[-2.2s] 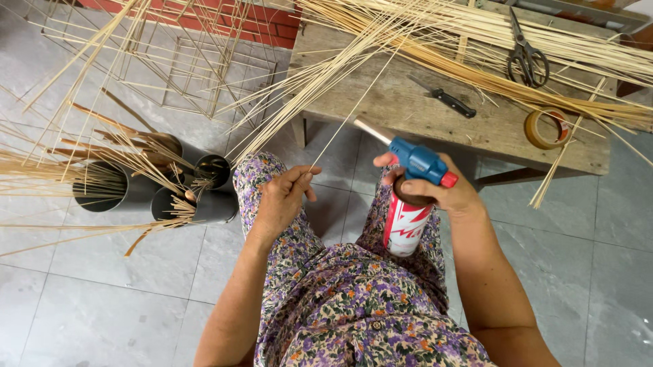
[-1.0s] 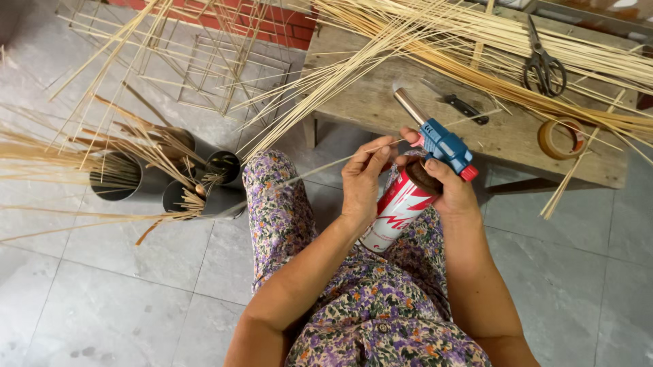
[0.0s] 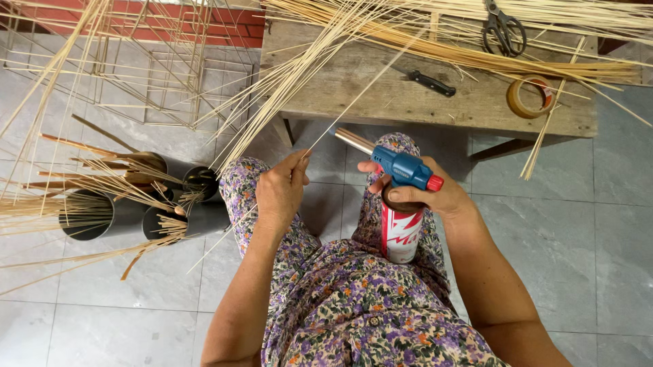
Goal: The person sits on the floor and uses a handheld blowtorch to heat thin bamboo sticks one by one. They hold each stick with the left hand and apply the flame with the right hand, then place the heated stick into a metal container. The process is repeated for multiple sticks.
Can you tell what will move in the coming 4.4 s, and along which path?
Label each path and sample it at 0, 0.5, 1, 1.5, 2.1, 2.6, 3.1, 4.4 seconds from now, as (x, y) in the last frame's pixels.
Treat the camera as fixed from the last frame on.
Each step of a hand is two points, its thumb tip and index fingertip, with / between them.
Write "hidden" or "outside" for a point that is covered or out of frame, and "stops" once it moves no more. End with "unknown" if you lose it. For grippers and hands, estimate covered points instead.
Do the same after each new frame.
blue blowtorch on red-white gas can: (403, 199) (445, 151) (449, 150) (461, 132) (414, 180) (430, 156) (395, 149) (365, 124)
single thin bamboo stick: (318, 141) (313, 155) (311, 157) (313, 159) (317, 151) (321, 157) (329, 152) hidden
left hand: (306, 160)/(307, 151) (303, 170)/(305, 160) (301, 173)/(301, 164) (304, 175)/(304, 166) (304, 176)/(315, 175) (305, 184)/(315, 186) (329, 170)/(333, 163) (368, 171)/(356, 123)
right hand: (392, 198)/(374, 165) (450, 134)/(443, 99) (452, 131)/(441, 99) (469, 109)/(465, 85) (407, 174)/(390, 144) (428, 144)/(415, 114) (396, 130)/(389, 101) (354, 116)/(352, 85)

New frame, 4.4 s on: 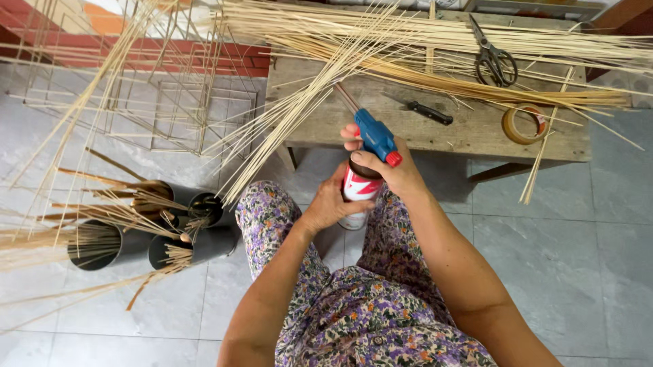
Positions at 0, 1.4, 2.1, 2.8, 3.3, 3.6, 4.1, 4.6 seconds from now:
blue blowtorch on red-white gas can: (366, 163) (349, 157) (354, 161) (354, 160) (353, 160) (357, 168) (362, 178) (365, 183)
left hand: (371, 207)/(357, 161) (358, 191)/(337, 148) (359, 194)/(339, 150) (360, 196)/(341, 152) (360, 197)/(345, 153) (361, 206)/(353, 159) (361, 215)/(362, 173) (361, 212)/(354, 165)
right hand: (356, 157)/(353, 128) (374, 149)/(385, 148) (374, 161)/(390, 153) (376, 155)/(385, 165) (371, 174)/(380, 159) (366, 184)/(365, 142) (365, 189)/(360, 138) (354, 194)/(359, 148)

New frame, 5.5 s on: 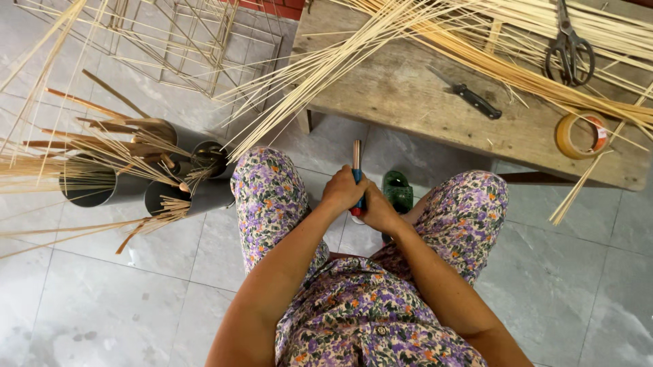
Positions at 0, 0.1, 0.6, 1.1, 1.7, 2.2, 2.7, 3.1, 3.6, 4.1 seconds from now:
blue blowtorch on red-white gas can: (358, 192) (354, 188) (355, 155) hidden hidden hidden hidden (326, 131) stops
thick bundle of pale bamboo sticks: (332, 63) (332, 63) (332, 63) (332, 63) (346, 47) (348, 38) (347, 46) (358, 50) stops
small bunch of pale bamboo sticks: (56, 36) (56, 36) (56, 36) (56, 36) (56, 36) (56, 36) (56, 36) (56, 36) outside (362, 24)
left hand: (368, 180)/(349, 176) (364, 170)/(347, 167) (363, 144)/(348, 136) (376, 98)/(381, 88) (345, 66)/(332, 27) (337, 45)/(338, 32) (347, 55)/(345, 31) outside outside (351, 42)/(353, 25)
right hand: (351, 208)/(353, 178) (352, 204)/(352, 180) (353, 155)/(355, 148) (358, 116)/(349, 112) (332, 89)/(325, 89) (318, 109)/(320, 109) (338, 129)/(337, 124) (388, 90)/(382, 88) (381, 80)/(375, 78) (389, 82)/(383, 79)

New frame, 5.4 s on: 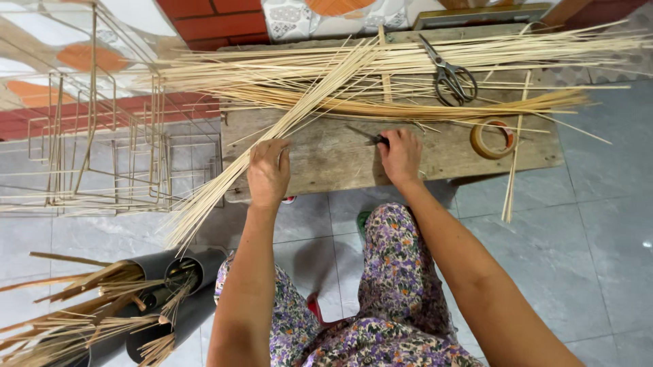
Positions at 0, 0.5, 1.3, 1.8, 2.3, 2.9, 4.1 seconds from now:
black-handled knife: (380, 139) (365, 147) (347, 142) stops
black scissors: (447, 73) (447, 73) (439, 65) (446, 62) (352, 126) (345, 134) (314, 169)
left hand: (286, 150)/(288, 141) (301, 164)/(301, 158) (301, 158)/(301, 153) (292, 162)/(293, 156) (293, 177)/(293, 170) (236, 226)/(236, 216) (239, 250)/(234, 244)
right hand: (378, 145)/(382, 134) (363, 149)/(366, 138) (446, 86)/(455, 73) (448, 66)/(455, 56) (350, 148)/(346, 124) (340, 159)/(343, 139) (303, 198)/(301, 177)

